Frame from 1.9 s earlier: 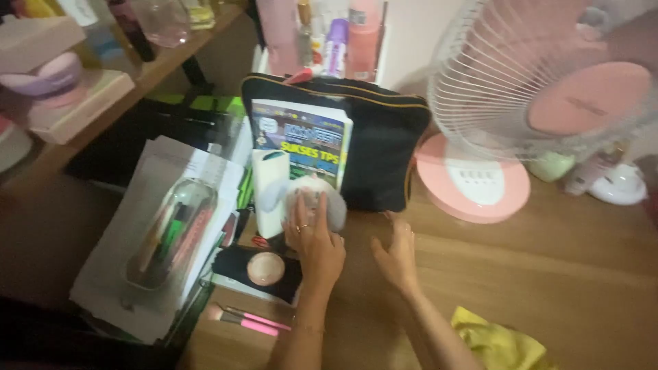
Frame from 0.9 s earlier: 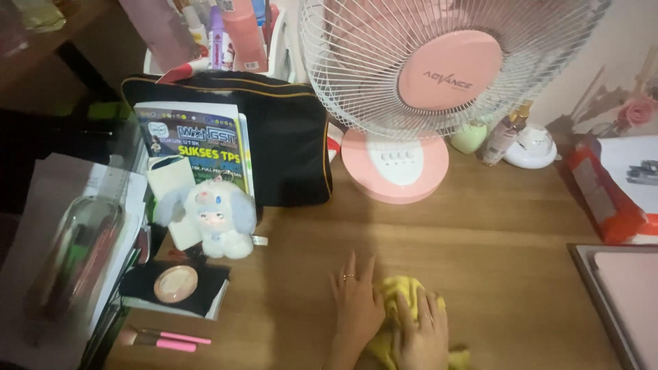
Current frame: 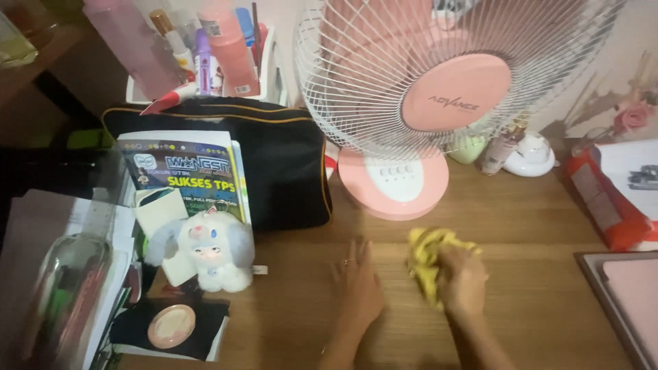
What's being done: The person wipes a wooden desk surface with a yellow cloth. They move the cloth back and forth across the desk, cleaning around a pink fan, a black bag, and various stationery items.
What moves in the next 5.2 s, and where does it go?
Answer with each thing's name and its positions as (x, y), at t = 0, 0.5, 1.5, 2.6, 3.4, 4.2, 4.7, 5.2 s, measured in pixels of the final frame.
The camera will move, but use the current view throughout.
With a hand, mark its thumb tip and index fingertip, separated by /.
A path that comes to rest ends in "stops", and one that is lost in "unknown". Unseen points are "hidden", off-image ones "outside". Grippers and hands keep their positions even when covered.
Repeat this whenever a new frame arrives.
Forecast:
yellow cloth: (434, 259) (424, 182) (413, 184) (406, 185) (415, 196) (378, 191) (370, 189) (361, 187)
left hand: (372, 278)/(370, 242) (398, 228)/(377, 196) (423, 215)/(377, 187) (401, 220)/(371, 188) (385, 219)/(352, 186) (359, 222)/(347, 183) (358, 221)/(340, 185) (347, 216)/(333, 177)
right hand: (449, 266)/(444, 269) (397, 202)/(420, 177) (424, 173)/(422, 169) (415, 197)/(406, 192) (421, 207)/(419, 185) (397, 203)/(390, 184) (344, 146)/(345, 158) (374, 215)/(370, 195)

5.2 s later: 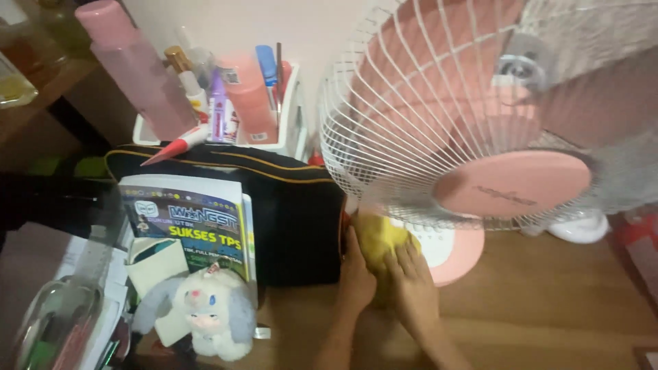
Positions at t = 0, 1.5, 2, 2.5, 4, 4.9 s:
yellow cloth: (380, 242) outside (377, 359) outside outside outside
left hand: (362, 273)/(349, 227) outside/(353, 336) outside outside outside outside
right hand: (393, 274)/(390, 252) outside outside/(378, 365) outside outside outside

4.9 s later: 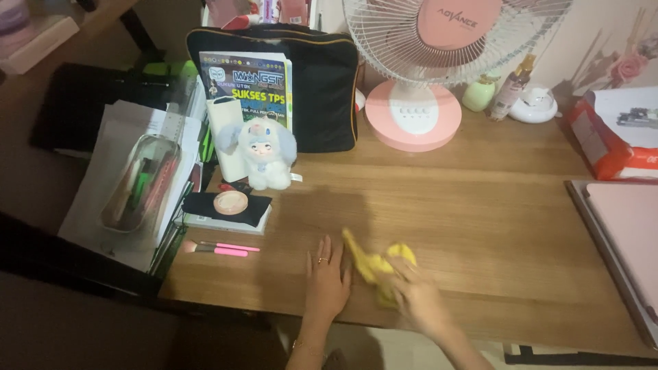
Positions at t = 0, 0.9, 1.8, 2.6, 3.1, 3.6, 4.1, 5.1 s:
yellow cloth: (378, 266) (451, 263) (419, 219) (376, 239) (404, 225) (436, 269) (354, 276) (386, 234)
left hand: (348, 267)/(341, 244) (348, 265)/(341, 243) (349, 267)/(342, 244) (347, 267)/(341, 247) (348, 266)/(338, 243) (338, 257)/(324, 236) (320, 263)/(309, 242) (302, 275)/(292, 257)
right hand: (393, 285)/(384, 273) (460, 270)/(462, 255) (429, 244)/(428, 227) (393, 256)/(382, 241) (410, 240)/(412, 217) (444, 277)/(443, 255) (366, 282)/(351, 270) (394, 250)/(390, 229)

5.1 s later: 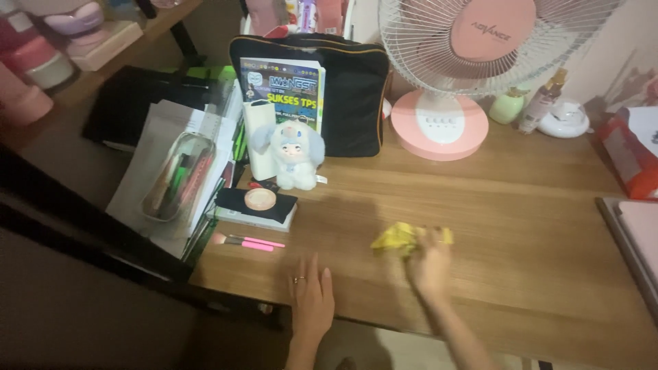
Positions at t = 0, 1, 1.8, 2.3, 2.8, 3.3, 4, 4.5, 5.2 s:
yellow cloth: (407, 238) (423, 274) (469, 260) (444, 285) (430, 223) (471, 217) (479, 197) (454, 211) (417, 217)
left hand: (325, 271)/(315, 254) (336, 283)/(321, 264) (364, 267)/(356, 246) (377, 254)/(374, 237) (380, 252)/(377, 235) (392, 231)/(389, 215) (386, 213)/(387, 196) (386, 206)/(385, 190) (367, 192)/(369, 173)
right hand: (415, 255)/(412, 234) (443, 292)/(430, 272) (482, 281)/(475, 254) (464, 299)/(451, 283) (445, 240)/(442, 225) (472, 231)/(479, 215) (481, 210)/(485, 208) (462, 225)/(465, 215) (425, 219)/(429, 209)

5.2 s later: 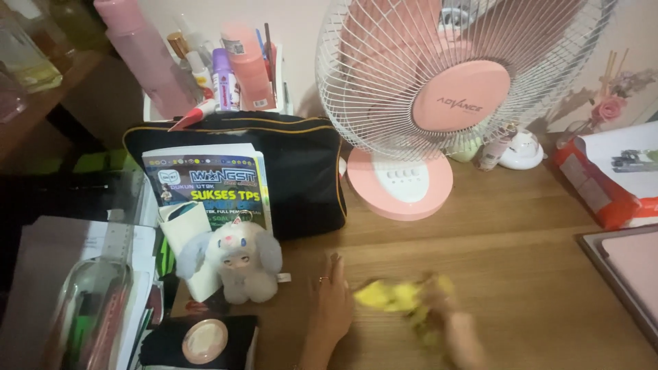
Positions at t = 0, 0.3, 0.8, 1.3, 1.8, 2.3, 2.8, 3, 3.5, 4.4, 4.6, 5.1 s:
yellow cloth: (405, 298) (387, 237) (418, 308) (451, 336) (501, 287) (505, 274) (505, 240) (509, 228) (522, 204) (539, 190) (543, 181) (525, 192)
left hand: (342, 283)/(340, 257) (342, 283)/(336, 261) (358, 287)/(348, 266) (423, 299)/(413, 276) (473, 313)/(462, 287) (501, 296)/(502, 266) (501, 257)/(503, 235) (504, 246)/(508, 223) (520, 219)/(524, 201) (511, 207)/(526, 186) (494, 205)/(509, 184) (461, 203)/(470, 174)
right hand: (415, 302)/(416, 284) (394, 251)/(395, 239) (439, 305)/(433, 292) (468, 346)/(449, 329) (508, 315)/(529, 280) (521, 298)/(517, 274) (523, 259)/(522, 239) (524, 247)/(525, 227) (534, 222)/(538, 204) (539, 211)/(551, 193) (536, 188)/(549, 182) (524, 207)/(528, 197)

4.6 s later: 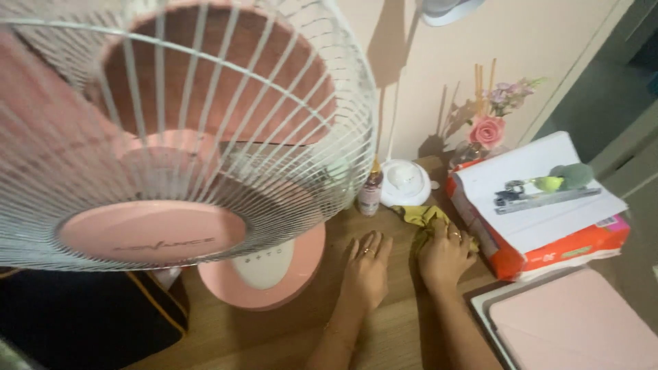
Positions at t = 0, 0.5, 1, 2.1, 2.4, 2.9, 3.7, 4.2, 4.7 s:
yellow cloth: (430, 223) (406, 246) (343, 238) (388, 234) (358, 347) (407, 244) (412, 270) (410, 269) (415, 231)
left hand: (376, 265)/(388, 238) (333, 273)/(340, 234) (317, 268)/(317, 235) (313, 300)/(320, 262) (316, 312)/(326, 268) (299, 339)/(313, 290) (385, 338)/(382, 334) (368, 301)/(368, 304) (351, 295)/(349, 294)
right hand: (423, 234)/(437, 223) (407, 266)/(410, 252) (345, 250)/(337, 241) (388, 256)/(384, 245) (382, 354)/(365, 354) (409, 263)/(415, 249) (419, 292)/(432, 258) (403, 285)/(421, 246) (414, 251)/(416, 237)

